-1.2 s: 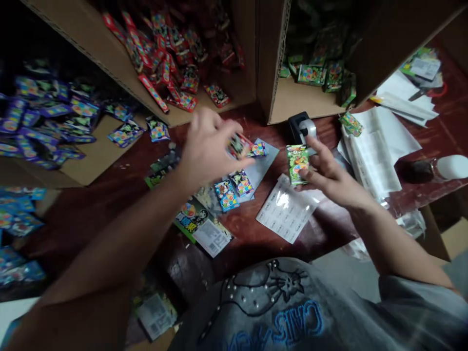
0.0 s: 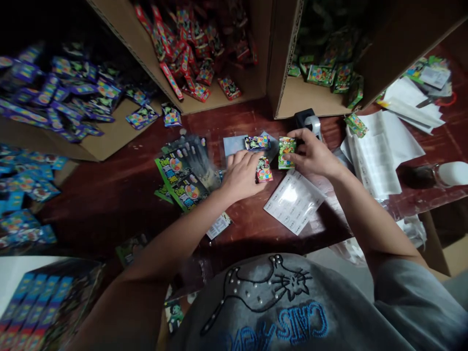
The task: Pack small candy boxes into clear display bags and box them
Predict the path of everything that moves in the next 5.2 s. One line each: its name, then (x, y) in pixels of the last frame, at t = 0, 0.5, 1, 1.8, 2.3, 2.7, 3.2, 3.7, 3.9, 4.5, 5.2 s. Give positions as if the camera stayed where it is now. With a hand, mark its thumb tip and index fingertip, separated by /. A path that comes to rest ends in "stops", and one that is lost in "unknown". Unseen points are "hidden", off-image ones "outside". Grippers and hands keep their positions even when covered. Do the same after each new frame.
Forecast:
red candy box: (264, 170) (250, 173) (250, 173) (250, 173) (250, 173) (250, 173) (252, 176) (237, 221) (237, 224) (241, 228) hidden
green candy box: (287, 152) (265, 167) (263, 163) (263, 163) (263, 163) (263, 163) (257, 187) (250, 215) (251, 216) (253, 221) (248, 216)
blue candy box: (226, 182) (226, 182) (219, 184) (242, 223) hidden hidden hidden hidden hidden hidden hidden
purple candy box: (244, 172) (244, 172) (248, 189) (254, 219) (258, 211) hidden hidden hidden hidden hidden hidden
clear display bag with green and black card: (216, 222) (208, 215) (215, 232) (227, 226) (231, 226) (231, 225) (224, 224) (221, 230) (223, 231) (225, 232) (230, 225)
left hand: (267, 181)/(264, 154) (201, 225)/(224, 196) (212, 253)/(207, 218) (229, 246)/(216, 218) (231, 247)/(221, 217) (232, 243)/(221, 214) (227, 241)/(213, 215) (225, 247)/(210, 222) (226, 248)/(210, 223) (227, 250)/(214, 224) (234, 242)/(219, 216)
right hand: (282, 158)/(286, 139) (257, 187)/(248, 153) (220, 203)/(210, 171) (252, 245)/(226, 212) (255, 230)/(241, 204) (250, 253)/(228, 205) (256, 194)/(240, 169) (241, 244)/(226, 214) (247, 237)/(227, 218) (248, 242)/(224, 211) (255, 228)/(234, 210)

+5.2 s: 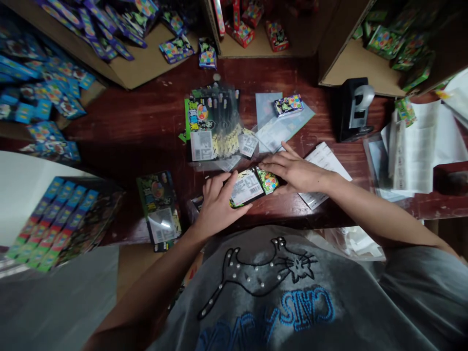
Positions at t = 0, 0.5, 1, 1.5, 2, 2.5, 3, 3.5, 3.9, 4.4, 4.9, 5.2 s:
green candy box: (268, 179) (282, 143) (282, 150) (277, 153) (289, 141) (291, 146) (286, 152) (287, 162) hidden hidden hidden hidden
clear display bag with green and black card: (244, 187) (266, 180) (273, 184) (273, 186) (275, 187) (277, 188) (281, 186) (279, 188) (279, 192) (279, 192) (286, 189) (297, 189)
left hand: (248, 201)/(240, 171) (267, 176)/(250, 146) (267, 179)/(259, 145) (265, 183)/(254, 149) (269, 185)/(266, 156) (271, 189)/(273, 162) (276, 187)/(266, 159) (270, 186)/(268, 162) (268, 169)/(267, 165) (276, 161)/(271, 163) (284, 167)/(280, 166) (301, 167)/(297, 167)
right hand: (272, 193)/(255, 169) (286, 157)/(283, 137) (295, 146)/(290, 141) (290, 152)/(287, 152) (304, 142)/(301, 143) (299, 159)/(275, 141) (288, 163)/(277, 155) (292, 179)/(296, 163) (293, 175)/(288, 164) (293, 162)/(291, 165) (325, 148)/(326, 144) (319, 148)/(317, 149)

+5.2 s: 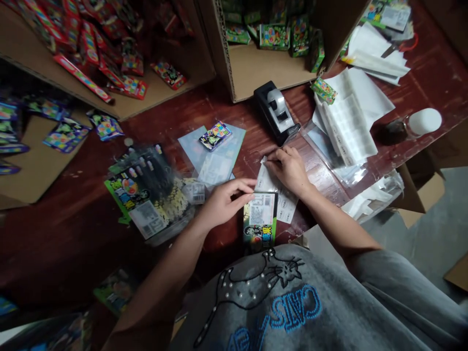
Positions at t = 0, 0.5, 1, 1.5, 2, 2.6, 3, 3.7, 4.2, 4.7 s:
clear display bag with green and black card: (260, 218) (262, 217) (260, 222) (250, 230) (214, 215) (248, 248) (246, 253) (248, 262) (249, 263) (144, 311)
left hand: (254, 196)/(251, 195) (259, 193)/(259, 190) (254, 197)/(257, 195) (245, 212)/(234, 205) unknown
right hand: (267, 161)/(267, 161) (276, 180)/(273, 168) (259, 197)/(249, 172) (247, 204)/(234, 172) (244, 205)/(257, 165) (253, 233)/(246, 196) (247, 231)/(246, 190) (255, 243)/(244, 198) (237, 244)/(231, 236) (96, 288)/(109, 283)

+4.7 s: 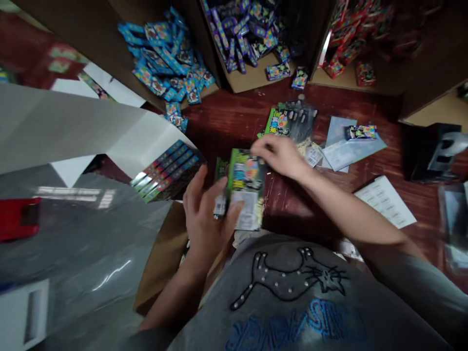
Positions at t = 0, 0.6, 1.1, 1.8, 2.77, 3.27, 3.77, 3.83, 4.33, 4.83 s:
clear display bag with green and black card: (246, 189) (226, 181) stops
purple candy box: (361, 133) (361, 133) (361, 133) (361, 133) (353, 132) (352, 141) (360, 158) (356, 157) (350, 152) (350, 152)
clear display bag with green and black card: (282, 127) (282, 127) (333, 191) (315, 193) (305, 182) stops
blue candy box: hidden hidden hidden hidden hidden hidden (237, 88) (278, 101) (342, 147) (342, 147)
left hand: (244, 201)/(233, 178) (270, 162)/(262, 151) (326, 191)/(327, 180) (324, 187)/(315, 179) unknown
right hand: (253, 152)/(253, 156) (290, 174)/(285, 170) (336, 176)/(339, 158) (351, 190)/(341, 183) (356, 138)/(342, 126) (359, 142)/(355, 125) (347, 168)/(356, 138) (343, 170)/(351, 140) outside outside

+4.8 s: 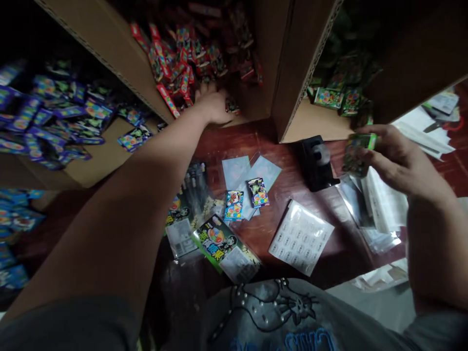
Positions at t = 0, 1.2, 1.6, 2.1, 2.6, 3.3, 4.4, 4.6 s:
clear display bag with green and black card: (225, 250) (225, 250) (225, 250) (225, 250) (225, 250) (233, 254) (216, 268) (215, 269)
blue candy box: (234, 206) (234, 206) (234, 206) (234, 206) (234, 208) (240, 205) (228, 243) (235, 253)
red candy box: (231, 105) (278, 179) (274, 171) (270, 183) (275, 181) hidden hidden hidden
green candy box: (358, 154) (293, 187) (291, 182) (284, 181) stops
left hand: (239, 113)/(224, 99) (282, 187)/(286, 158) (276, 161)/(274, 163) (237, 218)/(249, 187) (229, 236)/(245, 192) (224, 272)/(250, 246) (224, 287)/(196, 263) (224, 286)/(198, 262)
right hand: (354, 151)/(350, 137) (293, 195)/(279, 160) (292, 193)/(280, 164) (281, 199)/(268, 162) (278, 198)/(266, 171) (242, 218)/(228, 194) (237, 255)/(220, 232) (242, 267)/(224, 247)

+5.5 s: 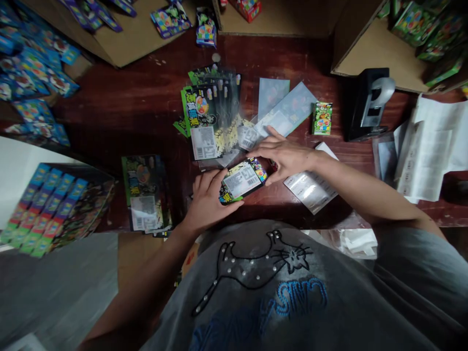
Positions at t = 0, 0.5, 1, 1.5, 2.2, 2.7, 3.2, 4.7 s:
clear display bag with green and black card: (240, 181) (244, 181) (247, 180) (253, 175) (245, 172) (262, 185) (260, 190) (268, 195)
red candy box: (271, 166) (265, 169) (267, 163) (279, 131) (251, 138) hidden hidden hidden
green candy box: (321, 118) (321, 118) (321, 118) (321, 118) (318, 121) (284, 107) (280, 137) hidden
left hand: (239, 199)/(228, 170) (244, 198)/(232, 168) (248, 196)/(232, 169) (256, 192)/(236, 159) (243, 159)/(239, 157) (261, 179)/(257, 150) (259, 184)/(247, 156) (257, 167)/(257, 156)
right hand: (264, 187)/(242, 159) (273, 180)/(256, 155) (268, 166)/(271, 157) (283, 136)/(275, 104) (308, 141)/(312, 95) (278, 123)/(262, 77) (269, 138)/(264, 130) (283, 176)/(280, 165)

